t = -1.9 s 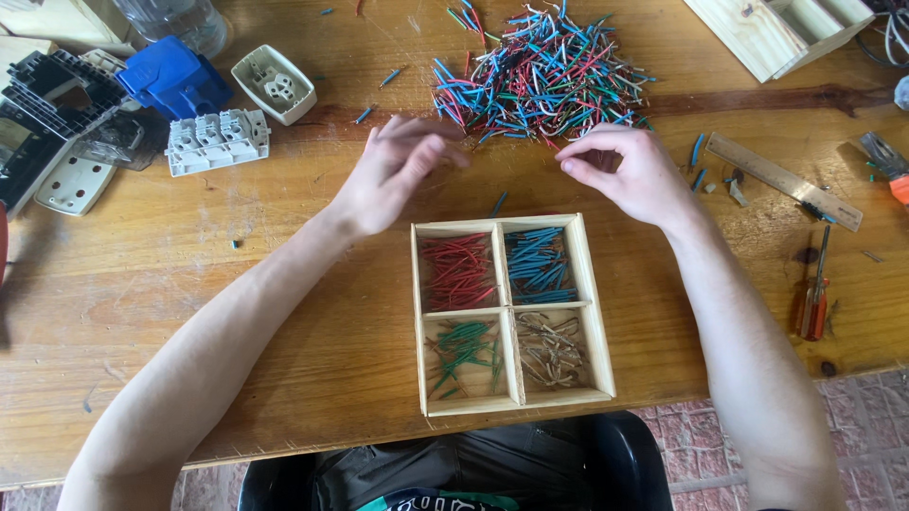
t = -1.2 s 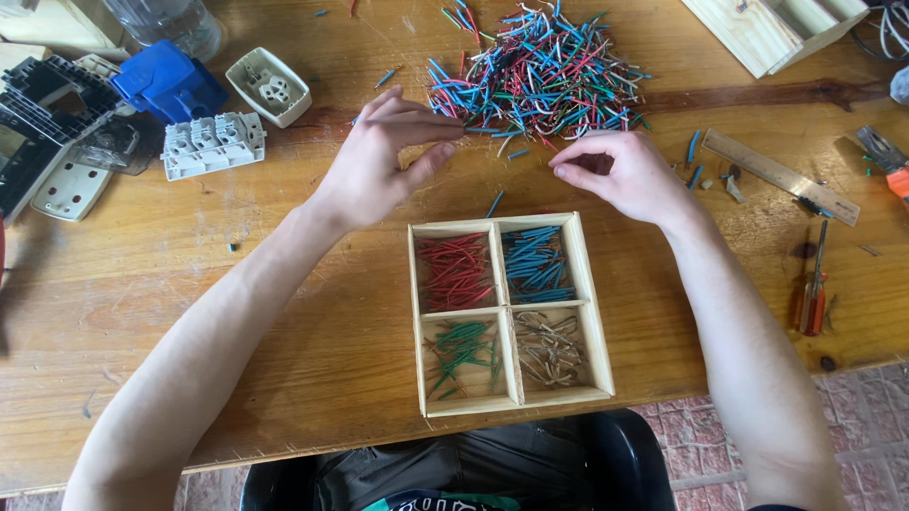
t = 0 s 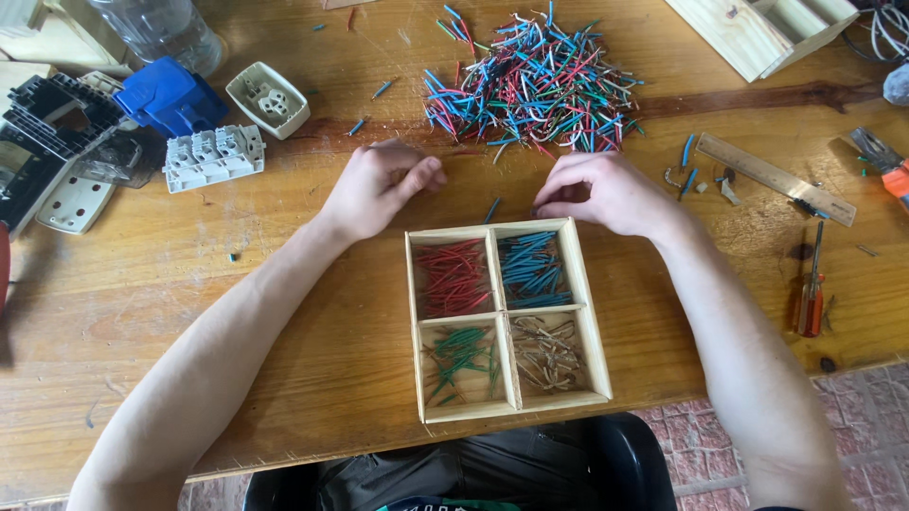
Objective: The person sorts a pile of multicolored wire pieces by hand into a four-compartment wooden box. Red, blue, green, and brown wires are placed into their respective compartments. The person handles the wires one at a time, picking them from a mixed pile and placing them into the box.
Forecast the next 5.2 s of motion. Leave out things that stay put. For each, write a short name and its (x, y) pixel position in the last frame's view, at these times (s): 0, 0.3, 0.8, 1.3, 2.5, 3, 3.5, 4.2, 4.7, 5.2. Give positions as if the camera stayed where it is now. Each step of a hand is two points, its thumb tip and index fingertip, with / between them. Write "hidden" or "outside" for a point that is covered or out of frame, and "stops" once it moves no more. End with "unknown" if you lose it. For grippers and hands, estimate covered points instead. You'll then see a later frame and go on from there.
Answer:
short blue wire piece: (529, 181) (533, 184) (538, 188) (552, 165) (524, 207) (528, 218) hidden hidden hidden hidden
red wire piece: hidden hidden hidden hidden hidden hidden (561, 170) (518, 175) hidden hidden
left hand: (437, 165)/(439, 188) (442, 173)/(430, 185) (443, 175)/(431, 185) (445, 177)/(436, 183) stops
right hand: (538, 214)/(534, 204) (538, 215)/(540, 208) (550, 190)/(552, 187) (572, 172)/(565, 165) (546, 217)/(542, 204) (547, 227)/(540, 215) (571, 179)/(565, 171) (539, 181)/(535, 178) (538, 172)/(532, 167) (588, 148)/(576, 136)

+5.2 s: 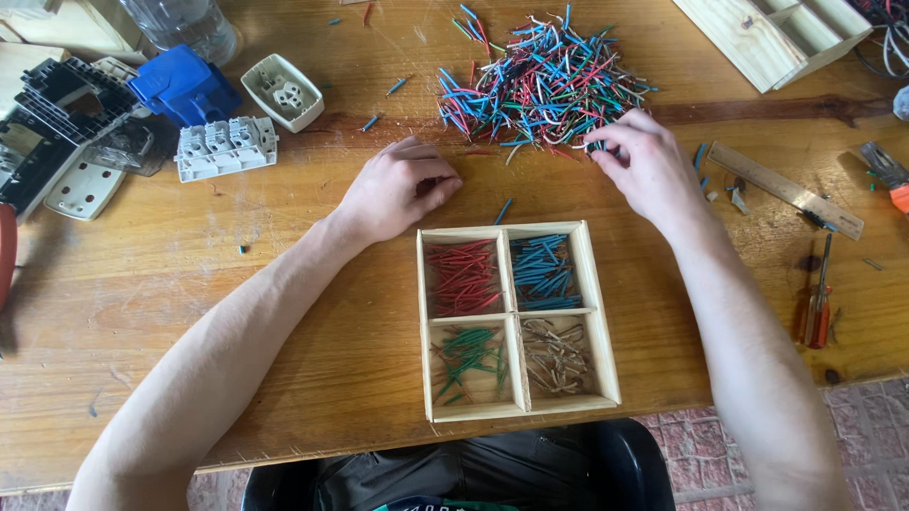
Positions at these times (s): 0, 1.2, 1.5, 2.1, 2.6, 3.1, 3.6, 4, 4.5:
white wire piece: hidden hidden hidden hidden hidden (620, 111) (611, 120) (613, 116) (599, 128)
right hand: (600, 155)/(589, 142) (580, 195)/(577, 192) (608, 160)/(593, 146) (592, 161)/(594, 159) (605, 162)/(604, 157) (640, 116)/(636, 121) (629, 125)/(627, 129) (626, 126)/(626, 124) (617, 135)/(618, 128)

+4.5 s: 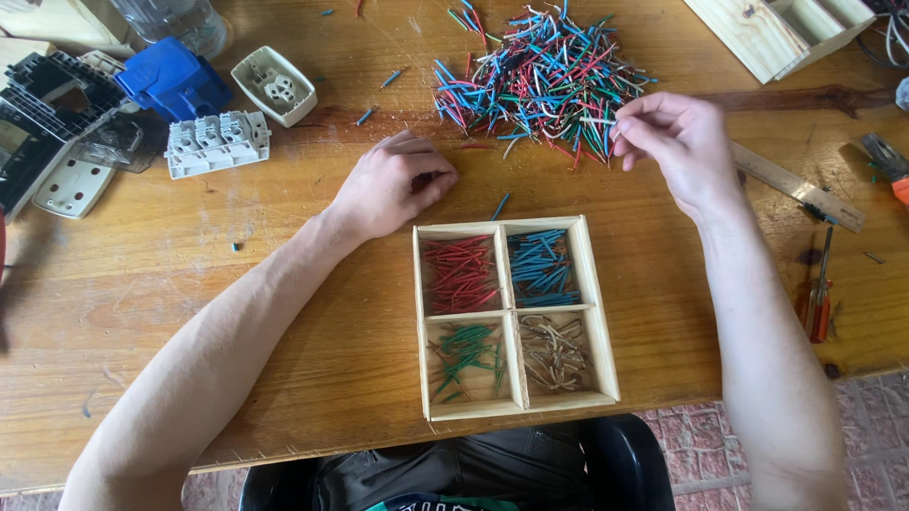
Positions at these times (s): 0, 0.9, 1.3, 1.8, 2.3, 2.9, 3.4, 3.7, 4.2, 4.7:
white wire piece: (598, 121) (585, 149) (588, 184) (531, 314) hidden hidden hidden hidden hidden hidden
white wire piece: hidden hidden hidden (583, 160) (584, 158) (585, 157) (592, 139) (565, 289) hidden hidden
left hand: (451, 177)/(449, 181) (453, 178)/(451, 180) (451, 178)/(449, 182) (451, 177)/(451, 179) (454, 180)/(451, 176) (452, 177)/(450, 180) (451, 177)/(451, 180) (451, 180)/(453, 179) (453, 190)/(453, 176) (455, 189)/(460, 161)
right hand: (617, 128)/(617, 121) (601, 140)/(610, 128) (597, 178)/(585, 152) (559, 332)/(532, 315) (575, 185)/(569, 170) (599, 162)/(599, 160) (603, 155)/(603, 146) (588, 293)/(591, 285) (589, 165)/(586, 155) (570, 162)/(571, 150)

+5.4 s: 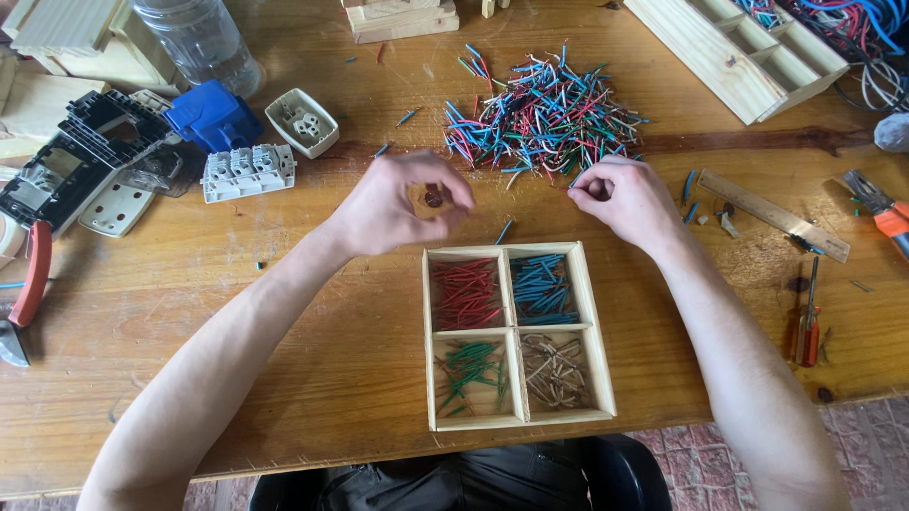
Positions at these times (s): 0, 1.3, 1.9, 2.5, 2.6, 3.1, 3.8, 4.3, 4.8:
red wire piece: hidden hidden (574, 208) (518, 218) (518, 222) (505, 238) (481, 266) hidden hidden
left hand: (463, 218)/(476, 204) (401, 183)/(394, 193) (402, 189)/(396, 200) (406, 191)/(396, 200) (406, 191)/(396, 200) (410, 195)/(404, 199) stops
right hand: (574, 195)/(577, 191) (514, 245)/(515, 248) (581, 207)/(578, 201) (531, 208)/(523, 206) (553, 205)/(541, 198) (551, 211)/(550, 206) (501, 251)/(496, 250) (549, 198)/(541, 193) (590, 203)/(586, 197)

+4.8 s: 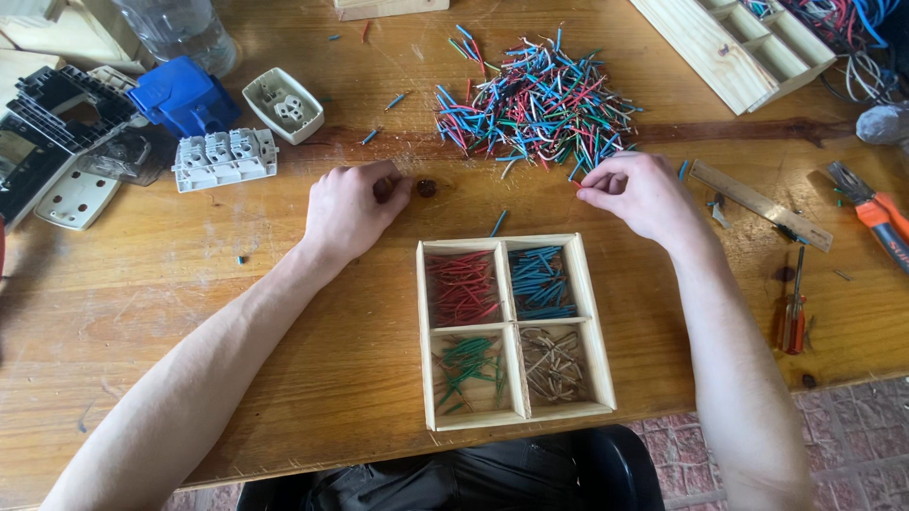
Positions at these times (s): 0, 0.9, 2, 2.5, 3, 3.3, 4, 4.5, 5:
right hand: (588, 196)/(583, 190) (517, 147)/(505, 141) (482, 187)/(474, 185) (494, 162)/(484, 157) (469, 177)/(461, 159) (469, 178)/(463, 157) (491, 165)/(478, 163) (473, 237)/(461, 237) (471, 181)/(459, 166)

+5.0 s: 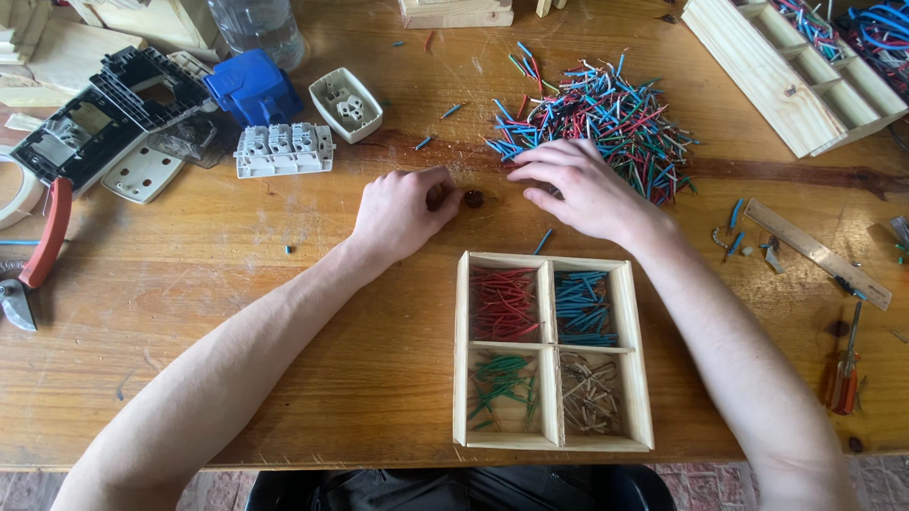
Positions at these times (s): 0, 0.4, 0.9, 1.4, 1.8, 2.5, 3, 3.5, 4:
red wire piece: hidden (544, 189) (541, 196) (524, 278) hidden hidden hidden hidden hidden
blue wire piece: hidden hidden hidden (564, 184) (564, 184) (563, 181) (563, 185) (568, 253) hidden
right hand: (523, 194)/(511, 179) (545, 179)/(533, 175) (555, 200)/(559, 205) (536, 274)/(553, 285) (526, 332)/(539, 336) (577, 180)/(571, 174) (570, 188)/(566, 182) (579, 265)/(574, 262) (636, 181)/(605, 182)

